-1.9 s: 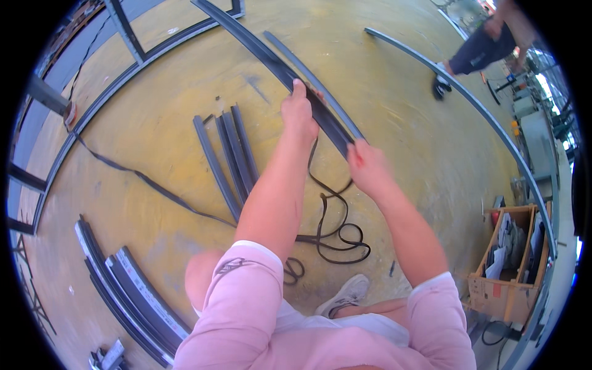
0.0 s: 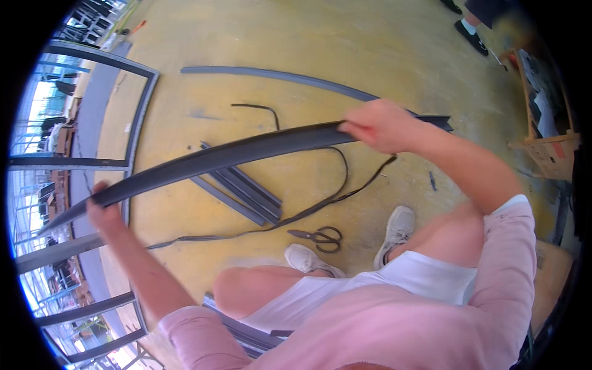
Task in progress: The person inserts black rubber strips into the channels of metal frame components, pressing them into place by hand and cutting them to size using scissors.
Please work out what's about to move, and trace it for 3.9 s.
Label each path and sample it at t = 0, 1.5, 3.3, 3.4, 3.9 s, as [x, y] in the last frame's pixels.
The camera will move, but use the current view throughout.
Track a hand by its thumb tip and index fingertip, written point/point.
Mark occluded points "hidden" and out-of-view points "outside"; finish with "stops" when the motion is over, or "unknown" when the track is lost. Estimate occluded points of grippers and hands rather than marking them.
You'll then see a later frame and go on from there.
long dark grey metal channel: [222, 155] [207, 212] [170, 118] [162, 109] [105, 21]
long black rubber strip: [301, 216] [344, 174] [259, 206] [258, 203] [302, 247]
left hand: [106, 184]/[110, 180] [116, 217]/[122, 215] unknown
right hand: [355, 131]/[365, 131] [360, 130]/[357, 132] [230, 135]/[254, 131] [226, 127]/[248, 122] [202, 111]/[225, 110]

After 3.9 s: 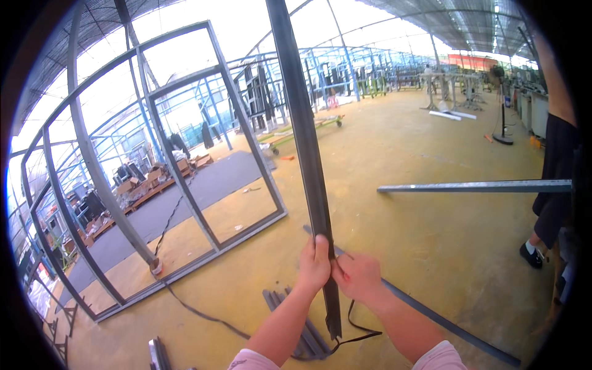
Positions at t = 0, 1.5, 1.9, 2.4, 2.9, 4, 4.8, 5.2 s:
long dark grey metal channel: [314, 185] [298, 231] [277, 250] [245, 245] [235, 279] [129, 294] [226, 224] [235, 246]
long black rubber strip: [335, 350] [296, 332] [292, 337] [286, 329] [302, 328] [295, 349] [308, 325] [299, 326]
left hand: [315, 236]/[323, 244] [299, 259]/[306, 262] [282, 247]/[286, 248] [243, 236]/[247, 240] [194, 238]/[207, 243] [84, 235]/[90, 238] unknown
right hand: [332, 263]/[341, 268] [305, 244]/[312, 246] [293, 275]/[297, 274] [288, 299]/[288, 297] [331, 333]/[330, 330] [442, 334]/[444, 334] [299, 282]/[301, 281] [333, 317]/[328, 310]

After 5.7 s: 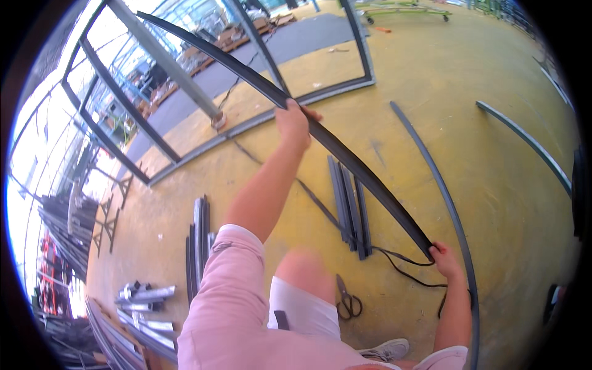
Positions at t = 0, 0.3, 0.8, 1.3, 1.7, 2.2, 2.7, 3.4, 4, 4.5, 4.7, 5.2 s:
long dark grey metal channel: [314, 129] [299, 205] [298, 208] [320, 216] [336, 226] [332, 223] [320, 221] [321, 214] [318, 212] [318, 213] [318, 217] [374, 245]
long black rubber strip: [375, 248] [316, 209] [329, 223] [359, 264] [383, 250] [387, 245] [388, 236] [385, 233] [389, 234] [411, 251] stops
black scissors: [346, 299] [346, 299] [346, 299] [346, 299] [341, 297] [357, 308] [370, 314] [388, 282] [390, 274] [378, 291] [357, 306] [355, 316]
left hand: [290, 98]/[296, 105] [302, 202]/[306, 206] [329, 224]/[332, 228] [328, 221]/[331, 223] [326, 218]/[328, 220] [313, 210]/[320, 210] [296, 204]/[303, 204] [295, 196]/[306, 197] [293, 194]/[304, 195] [292, 195]/[303, 195] [297, 198]/[305, 199] [286, 201]/[296, 194]
right hand: [430, 251]/[429, 251] [428, 283]/[428, 284] [421, 277]/[423, 278] [405, 272]/[408, 268] [340, 313]/[342, 304] [345, 319]/[349, 304] [371, 327]/[381, 316] [382, 281]/[383, 280] [385, 267]/[385, 270] [371, 290]/[380, 290] [365, 304]/[375, 295] [431, 292]/[434, 286]

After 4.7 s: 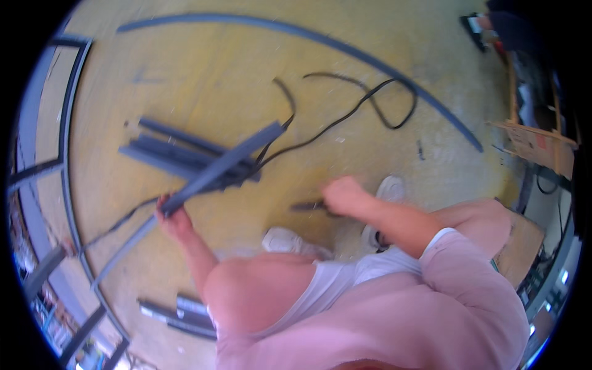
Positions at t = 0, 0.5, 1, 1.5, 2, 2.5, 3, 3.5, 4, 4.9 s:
long dark grey metal channel: [187, 192] [262, 172] [376, 87] [373, 29] [379, 36] stops
long black rubber strip: [259, 166] [259, 166] [259, 166] [259, 166] [261, 166] [261, 165] [183, 210] [278, 240] [315, 214] [294, 208]
black scissors: [319, 204] [330, 213] stops
left hand: [156, 207]/[160, 199] [153, 233]/[149, 215] [268, 140]/[268, 116] [238, 193]/[232, 177] [253, 195]/[246, 181] [259, 173]/[254, 169] [149, 312]/[149, 312] outside [345, 71]/[363, 99] [233, 105]/[230, 99]
right hand: [326, 203]/[322, 183] [371, 123]/[368, 114] [403, 112]/[402, 97] [390, 57]/[388, 48] [355, 90]/[354, 85] [275, 165]/[276, 159] [410, 123]/[412, 119] [540, 110]/[541, 106] [400, 135]/[377, 128] [391, 72]/[390, 60]

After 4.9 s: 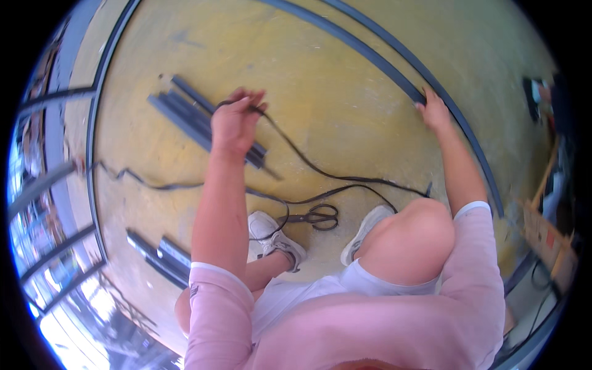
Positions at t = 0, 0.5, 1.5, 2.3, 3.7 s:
long dark grey metal channel: [402, 83] [372, 90] [366, 132] [387, 144] [401, 148]
long black rubber strip: [282, 202] [287, 204] [327, 200] [337, 197] [347, 193]
left hand: [245, 97]/[244, 90] [267, 105]/[271, 97] [344, 121]/[334, 127] [373, 163]/[373, 157] [376, 138]/[376, 132]
right hand: [423, 102]/[426, 90] [396, 120]/[384, 101] [351, 141]/[346, 140] [384, 168]/[384, 162] [407, 170]/[411, 169]

